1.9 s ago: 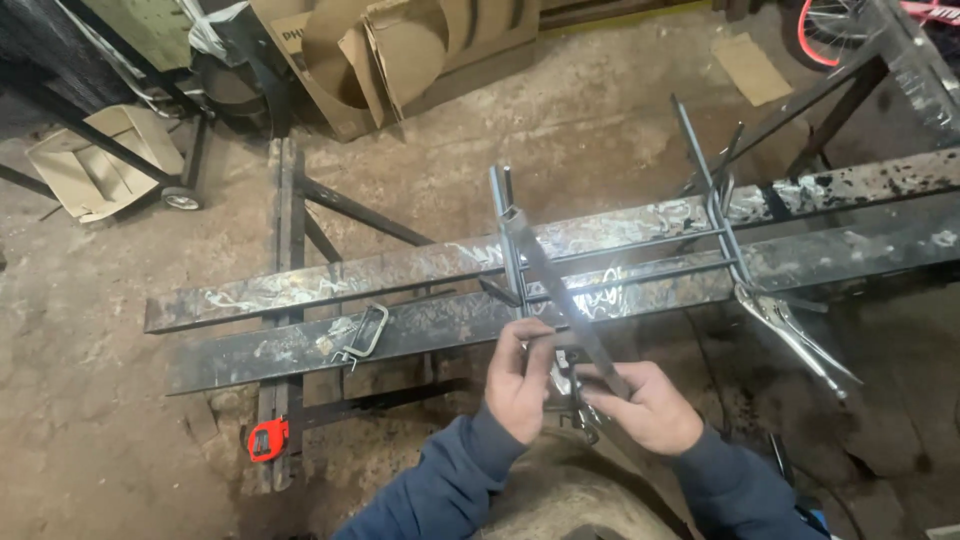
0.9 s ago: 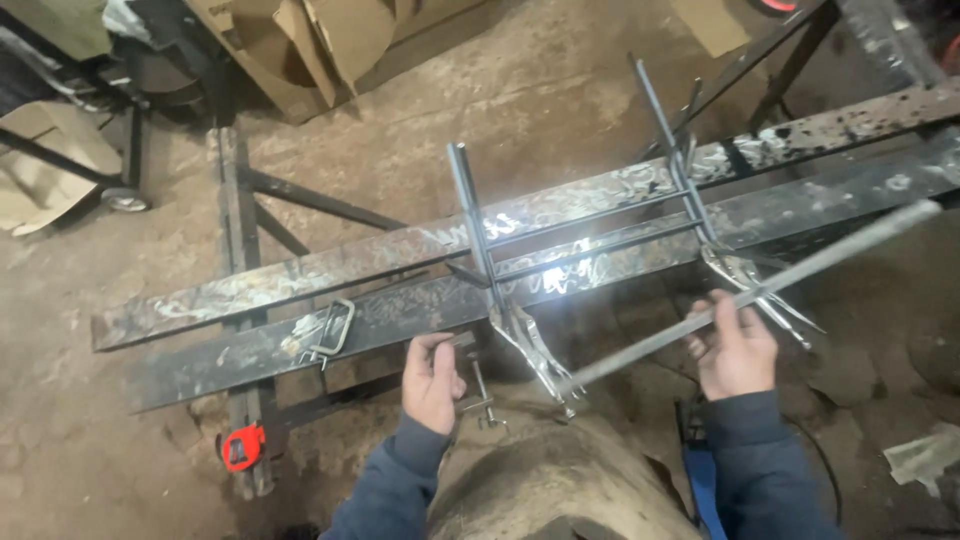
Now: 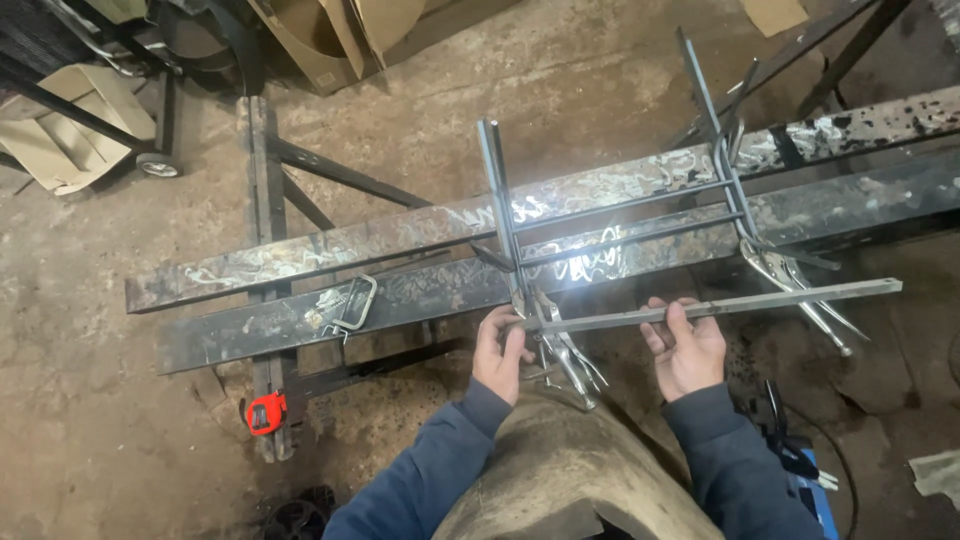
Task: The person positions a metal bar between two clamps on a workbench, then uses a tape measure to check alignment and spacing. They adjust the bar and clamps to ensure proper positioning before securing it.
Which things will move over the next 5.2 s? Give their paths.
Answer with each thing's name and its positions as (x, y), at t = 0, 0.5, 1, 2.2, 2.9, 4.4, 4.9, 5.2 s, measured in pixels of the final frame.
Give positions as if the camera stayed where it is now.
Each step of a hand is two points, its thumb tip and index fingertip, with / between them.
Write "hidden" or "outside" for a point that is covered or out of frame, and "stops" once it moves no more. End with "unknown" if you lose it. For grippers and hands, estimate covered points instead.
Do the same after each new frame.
left hand: (518, 332)/(517, 321) (519, 342)/(517, 331) (518, 330)/(519, 322) (533, 329)/(534, 322) (529, 324)/(531, 316) (537, 326)/(539, 319) stops
right hand: (678, 308)/(679, 304) (676, 311)/(676, 306) (679, 311)/(677, 307) (676, 308)/(669, 307) (666, 306)/(654, 301) (564, 429)/(545, 369) (566, 435)/(551, 369) (555, 436)/(555, 364)

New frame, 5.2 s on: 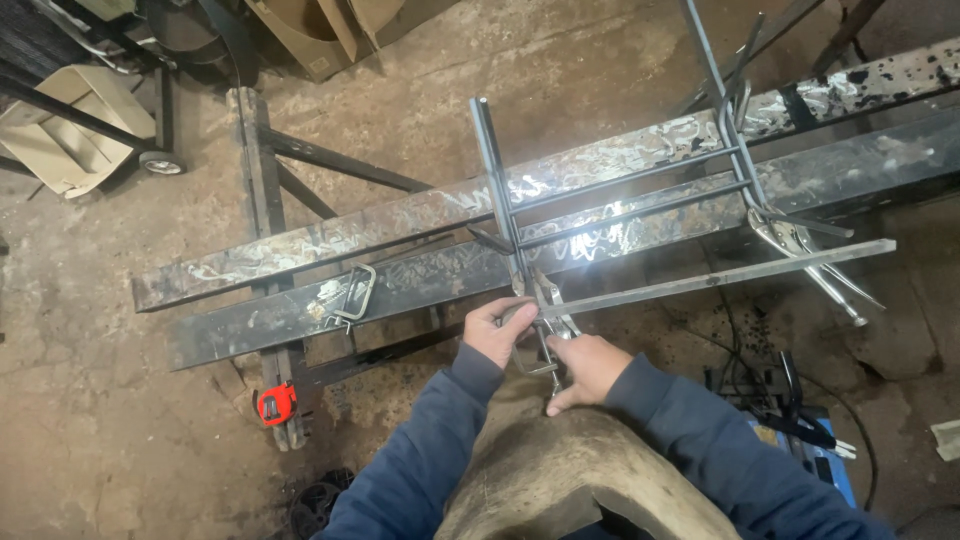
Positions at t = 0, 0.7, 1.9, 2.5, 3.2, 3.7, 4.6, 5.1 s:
right hand: (552, 415)/(549, 343) (612, 297)/(597, 293) (603, 298)/(586, 300) (617, 292)/(600, 295) (605, 297)/(592, 314) (541, 327)/(554, 300) (558, 346)/(569, 338) (600, 386)/(607, 380)

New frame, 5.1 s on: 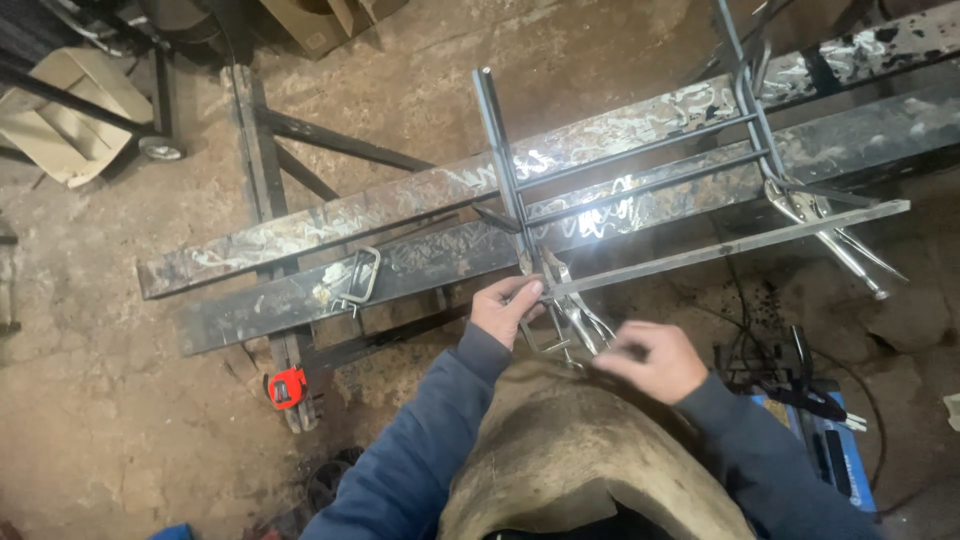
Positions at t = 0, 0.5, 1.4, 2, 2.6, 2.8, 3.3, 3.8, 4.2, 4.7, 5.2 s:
right hand: (604, 368)/(611, 360) (584, 372)/(562, 360) (560, 321)/(563, 310) (549, 303)/(546, 305) (550, 302)/(546, 298) (551, 302)/(546, 298) (555, 302)/(549, 299) (549, 311)/(544, 308) (552, 313)/(545, 306) (557, 321)/(563, 308) (581, 405)/(611, 403)

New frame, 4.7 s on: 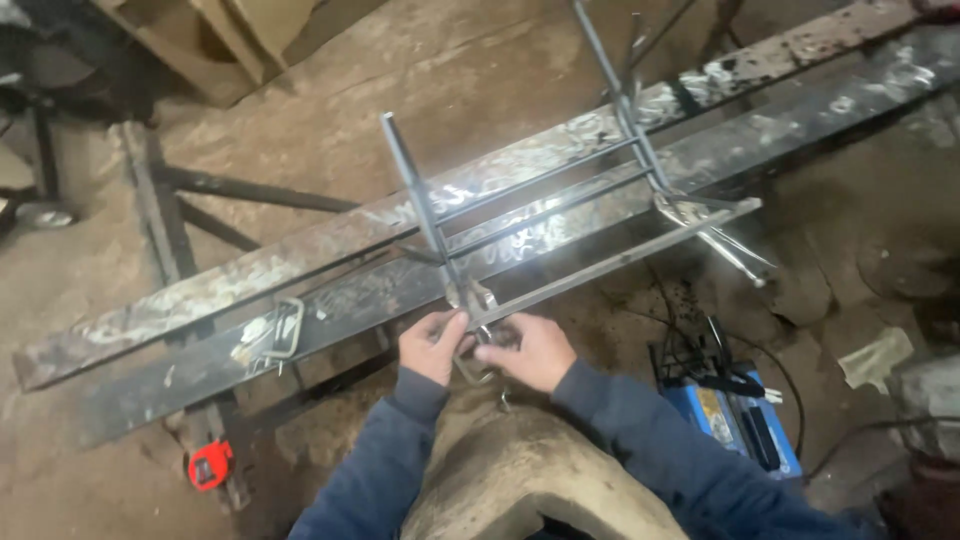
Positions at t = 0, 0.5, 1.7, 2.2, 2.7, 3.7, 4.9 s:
metal C-clamp: (474, 357) (502, 348) (507, 354) (500, 359) (496, 356) (464, 371) (444, 366)
metal C-clamp: (279, 330) (279, 330) (279, 330) (279, 330) (279, 330) (279, 330) (259, 358)
left hand: (465, 318)/(469, 313) (461, 312)/(465, 308) (470, 315)/(475, 311) (466, 317)/(471, 311) (468, 318)/(474, 313) (448, 314)/(457, 310) (272, 359)/(263, 358)
right hand: (488, 342)/(493, 328) (524, 420)/(553, 412) (531, 397)/(526, 374) (534, 390)/(512, 406) (537, 383)/(505, 404) (627, 273)/(609, 273) (643, 256)/(627, 261)

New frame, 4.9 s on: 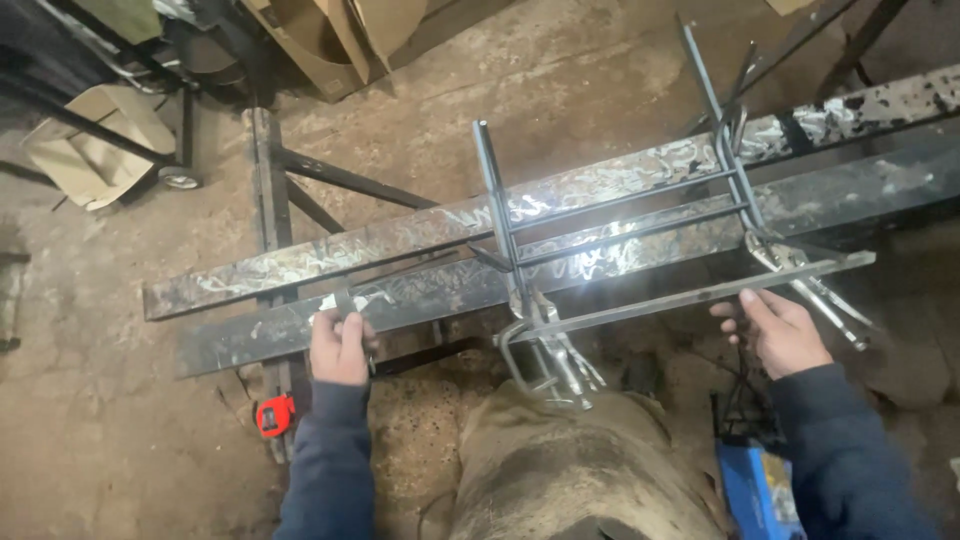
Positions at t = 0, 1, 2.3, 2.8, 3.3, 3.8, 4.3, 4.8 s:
square metal bar: (693, 297) (633, 296) (610, 287) (607, 290) stops
metal C-clamp: (346, 315) (709, 333) (700, 320) (698, 323) (694, 325) (699, 320) stops
left hand: (357, 319)/(349, 316) (704, 296)/(711, 293) (678, 278)/(688, 283) (674, 280)/(688, 284) (678, 280)/(692, 280) (683, 282)/(690, 280) (689, 284)/(696, 285) (687, 285)/(696, 290)
right hand: (741, 296)/(721, 298) (763, 307)/(735, 301) (747, 333)/(702, 350) (761, 361)/(714, 384) (714, 372)/(681, 376) (711, 373)/(735, 376) (743, 318)/(724, 301) (723, 322)/(722, 321)

